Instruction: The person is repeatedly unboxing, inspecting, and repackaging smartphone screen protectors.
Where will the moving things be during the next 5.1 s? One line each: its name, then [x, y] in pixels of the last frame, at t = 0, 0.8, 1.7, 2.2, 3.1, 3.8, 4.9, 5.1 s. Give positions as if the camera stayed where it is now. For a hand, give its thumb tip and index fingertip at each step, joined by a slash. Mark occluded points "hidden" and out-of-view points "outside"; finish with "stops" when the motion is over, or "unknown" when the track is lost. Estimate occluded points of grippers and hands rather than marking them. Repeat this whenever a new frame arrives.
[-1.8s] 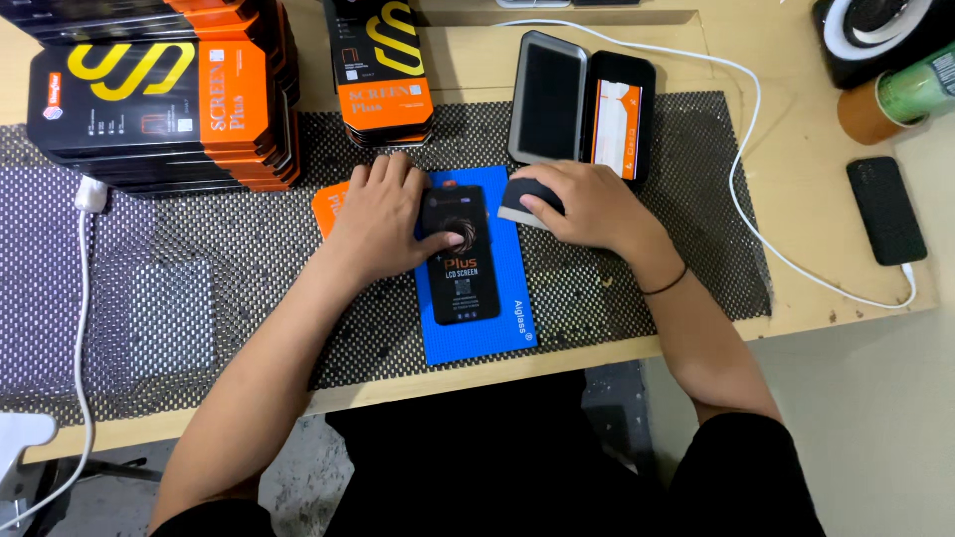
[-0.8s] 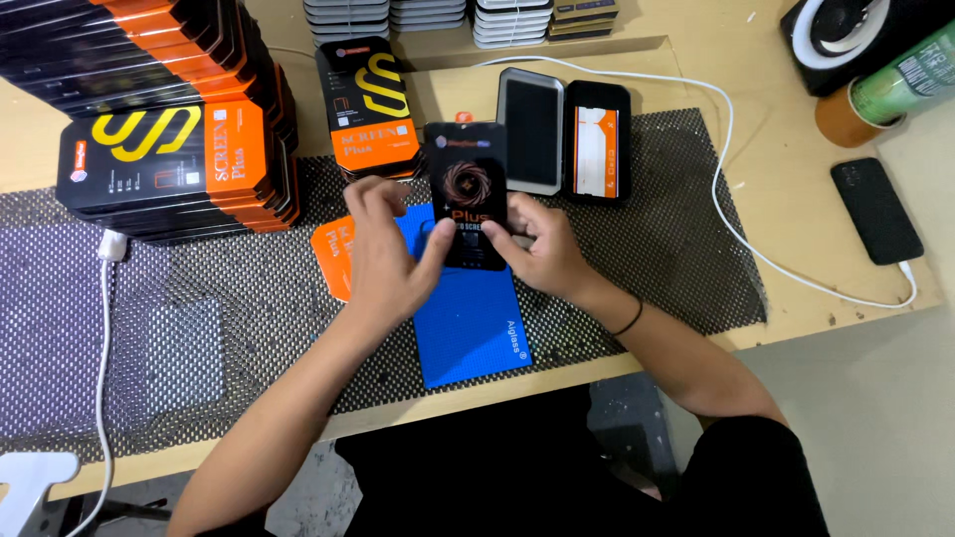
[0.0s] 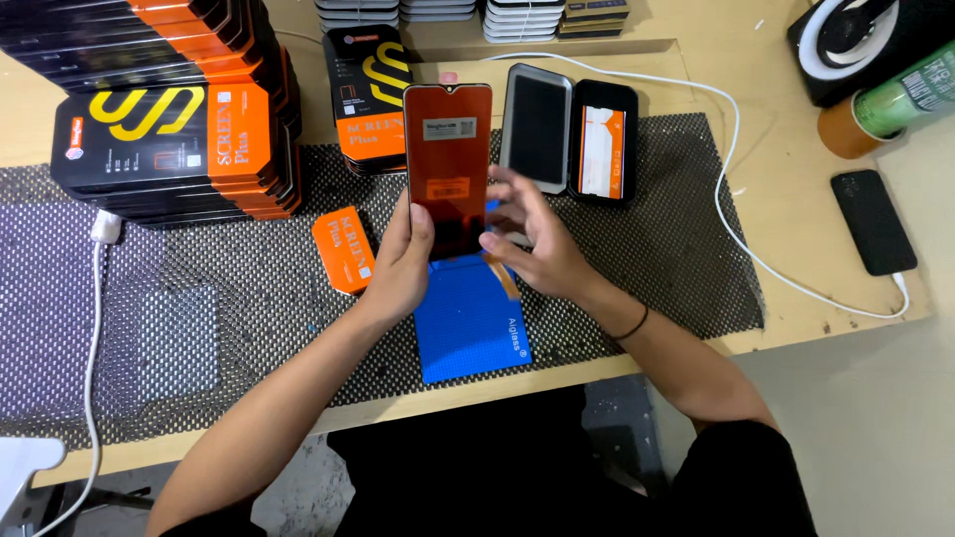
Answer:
phone screen with black printed front and red back: [448, 172] [450, 161] [460, 257] stops
left hand: [418, 205]/[439, 166] [471, 244]/[447, 155] [456, 255]/[427, 282] [454, 260]/[437, 250] [449, 271]/[449, 233] [450, 274]/[449, 234] [453, 293]/[452, 260] [484, 322]/[466, 269]
right hand: [479, 241]/[489, 172] [472, 261]/[463, 207] [490, 326]/[507, 311] [505, 316]/[512, 300] [489, 351]/[496, 347] [482, 270]/[461, 267] [479, 257]/[464, 239] [478, 245]/[467, 218]

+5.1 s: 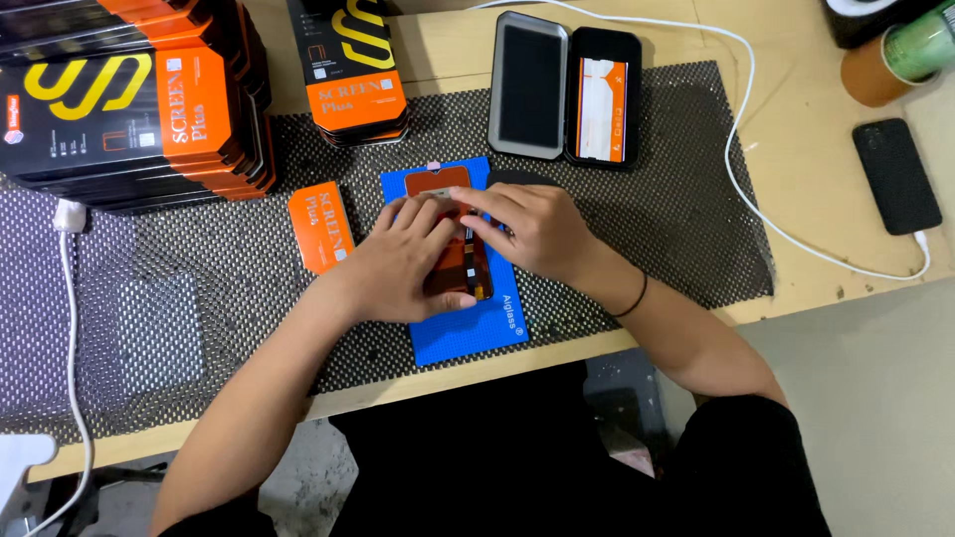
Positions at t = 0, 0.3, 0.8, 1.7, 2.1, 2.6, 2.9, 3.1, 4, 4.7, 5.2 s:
phone screen with black printed front and red back: [449, 236] [449, 236] [445, 236] [444, 240] [446, 236] [451, 238] [450, 238] [450, 238] [441, 249] [451, 208] [458, 203]
left hand: [475, 301]/[455, 244] [467, 295]/[453, 239] [455, 316]/[439, 244] [463, 337]/[444, 249] [461, 312]/[445, 247] [443, 266]/[427, 177] [432, 242]/[421, 172] [432, 242]/[423, 177] [418, 199]/[391, 150] [424, 180]/[400, 153] [449, 202]/[454, 212]
right hand: [465, 218]/[451, 190] [462, 239]/[452, 180] [471, 281]/[433, 205] [489, 366]/[480, 356] [491, 288]/[464, 269] [469, 258]/[460, 199] [467, 252]/[466, 235] [466, 252]/[464, 235] [468, 265]/[453, 230] [464, 234]/[449, 203] [475, 216]/[460, 167]

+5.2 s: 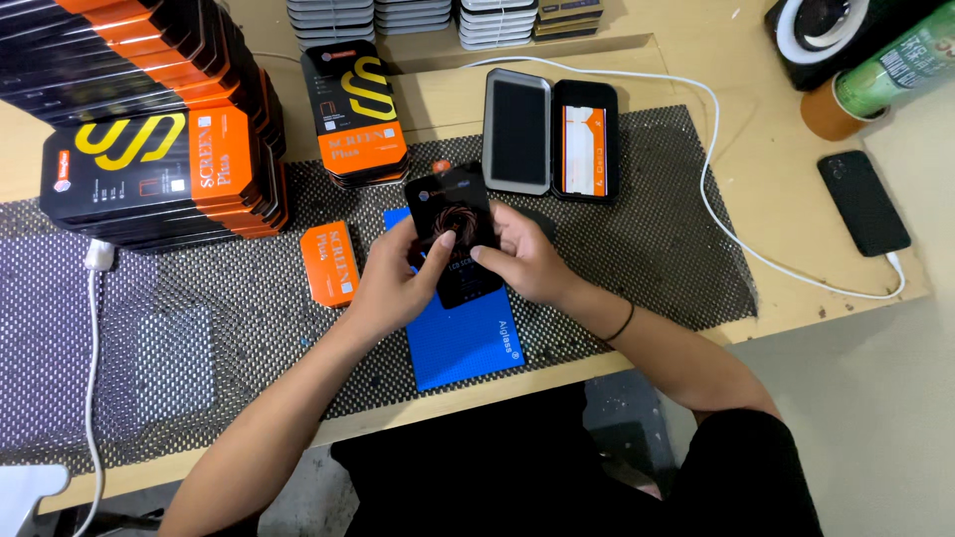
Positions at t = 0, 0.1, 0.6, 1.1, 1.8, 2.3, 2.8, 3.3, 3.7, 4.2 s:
phone screen with black printed front and red back: [455, 236] [456, 237] [419, 214] [366, 198] [427, 228] [469, 246] [512, 204] [501, 216] [509, 215] [507, 203]
black hinged tin with yellow logo: [551, 136] [551, 136] [546, 137] [489, 209] [466, 282] [466, 282] [457, 282] [440, 272] [429, 268] [426, 272]
white and orange wipe packet: [583, 151] [583, 151] [583, 151] [521, 213] [497, 291] [497, 291] [497, 291] [497, 291] [455, 279] [406, 239]
left hand: [447, 234]/[451, 244] [452, 237]/[451, 245] [409, 205]/[417, 206] [348, 190]/[361, 185] [412, 218]/[415, 229] [455, 244]/[443, 243] [394, 249]/[365, 225] [348, 227]/[354, 203] [465, 265]/[436, 219] [439, 234]/[410, 203]
right hand: [471, 247]/[456, 203] [468, 243]/[453, 213] [502, 204]/[497, 190] [472, 280]/[466, 277] [509, 222]/[498, 168] [487, 235]/[473, 209] [532, 190]/[543, 132] [516, 210]/[518, 145] [521, 194]/[527, 137] [522, 187]/[540, 131]

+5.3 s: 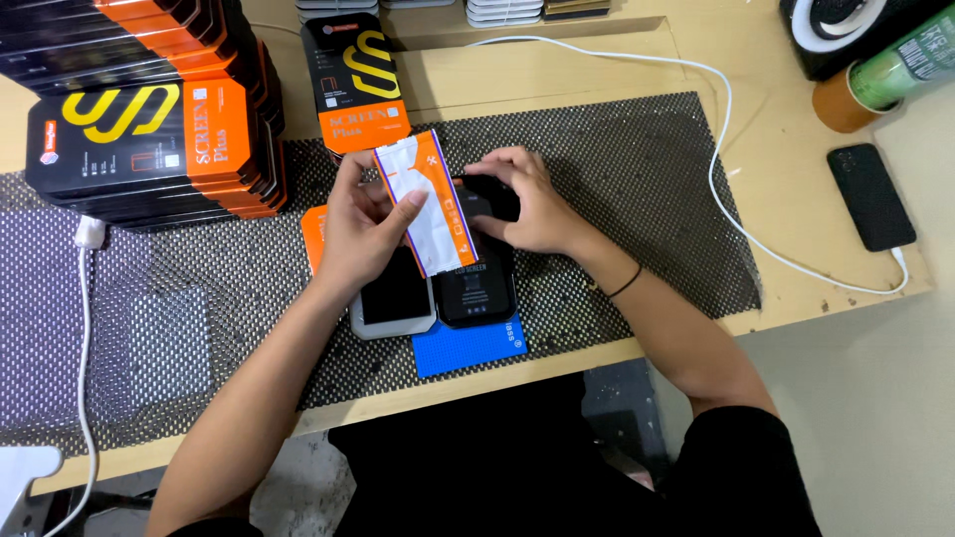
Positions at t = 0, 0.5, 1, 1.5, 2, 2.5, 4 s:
black hinged tin with yellow logo: [433, 258] [433, 258] [430, 255] [432, 251] [477, 244] [474, 242] [485, 174]
white and orange wipe packet: [427, 204] [473, 285] [476, 246] [474, 249] hidden hidden hidden
orange cardboard sleeve: [313, 239] [313, 239] [313, 239] [313, 239] [313, 239] [313, 239] [351, 249]
left hand: [424, 193]/[397, 166] [477, 263]/[477, 225] [374, 193]/[340, 186] [351, 185]/[342, 165] [469, 248]/[470, 172] [459, 235]/[424, 178] [369, 304]/[342, 198]
right hand: [474, 225]/[468, 170] [473, 251]/[467, 215] [475, 208]/[478, 188] [470, 238]/[472, 214] [510, 164]/[497, 154] [494, 191]/[490, 163] [533, 154]/[549, 114]

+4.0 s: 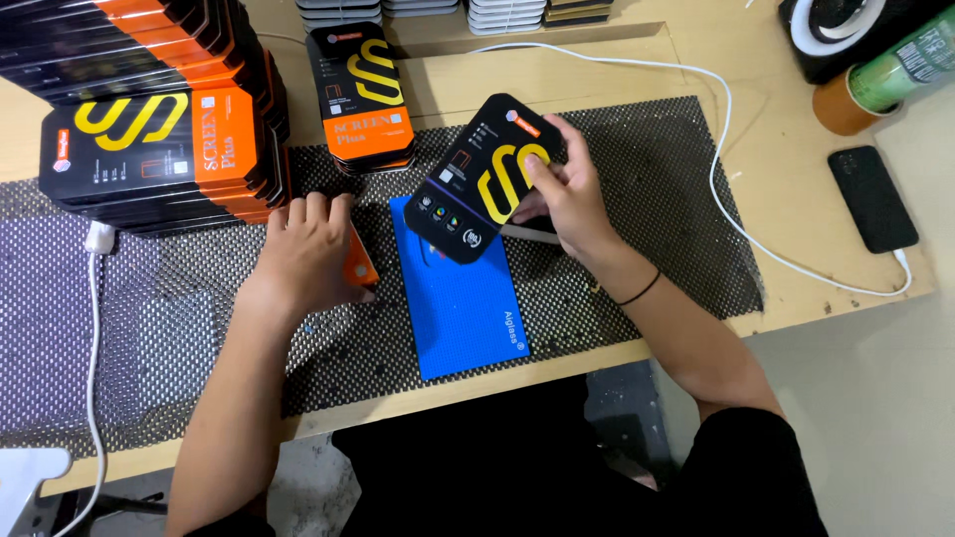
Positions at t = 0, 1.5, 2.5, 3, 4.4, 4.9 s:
black hinged tin with yellow logo: [485, 179] [472, 180] [453, 213] [404, 187] [109, 138] [123, 135]
orange cardboard sleeve: [352, 254] [421, 216] [458, 257] [467, 230] [183, 126] [204, 125]
orange cardboard sleeve: [369, 133] [369, 133] [369, 133] [369, 133] [369, 133] [354, 148]
left hand: [371, 308]/[344, 203] [463, 248]/[416, 174] [463, 250]/[452, 242] [440, 208]/[432, 214] [433, 332]/[438, 294] [448, 311]/[452, 280]
right hand: [532, 160]/[547, 120] [521, 188]/[546, 131] [502, 212]/[521, 148] [453, 266]/[461, 178] [234, 161]/[207, 93] [397, 168]/[360, 132]

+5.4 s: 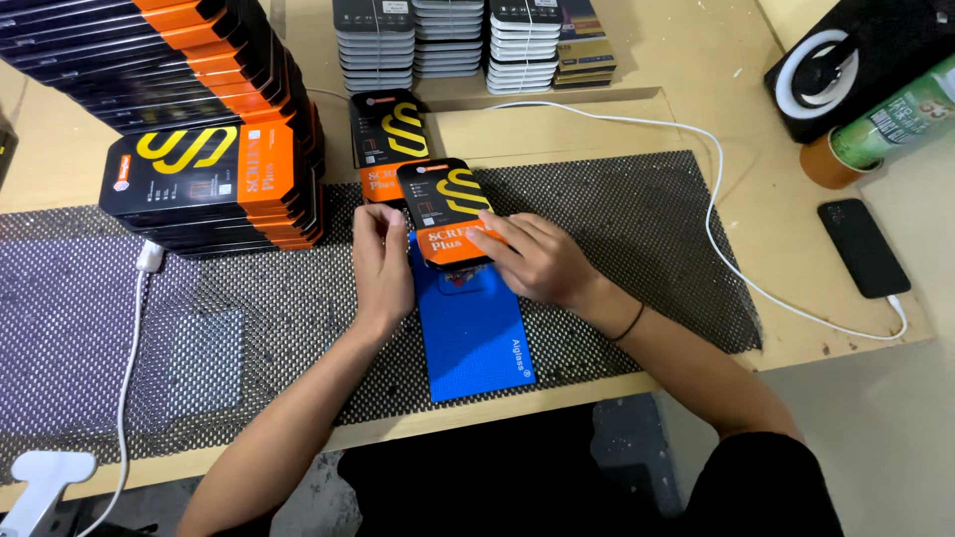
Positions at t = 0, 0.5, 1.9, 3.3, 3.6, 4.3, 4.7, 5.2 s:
black hinged tin with yellow logo: [449, 213] [448, 202] [501, 224] [466, 312] [464, 310] [461, 312] [459, 308] [450, 289]
orange cardboard sleeve: [457, 242] [474, 262] [448, 273] [360, 261] stops
left hand: [394, 214]/[396, 221] [438, 228]/[419, 204] [472, 311]/[451, 203] [517, 309]/[494, 234] [504, 300]/[483, 225] [498, 297]/[486, 235] [485, 290]/[473, 225] [405, 246]/[396, 201]
right hand: [494, 252]/[467, 234] [509, 272]/[519, 199] [540, 218]/[569, 173] [504, 259]/[483, 235] [496, 262]/[486, 234] [492, 270]/[474, 257] [492, 274]/[473, 250] [509, 253]/[498, 212]

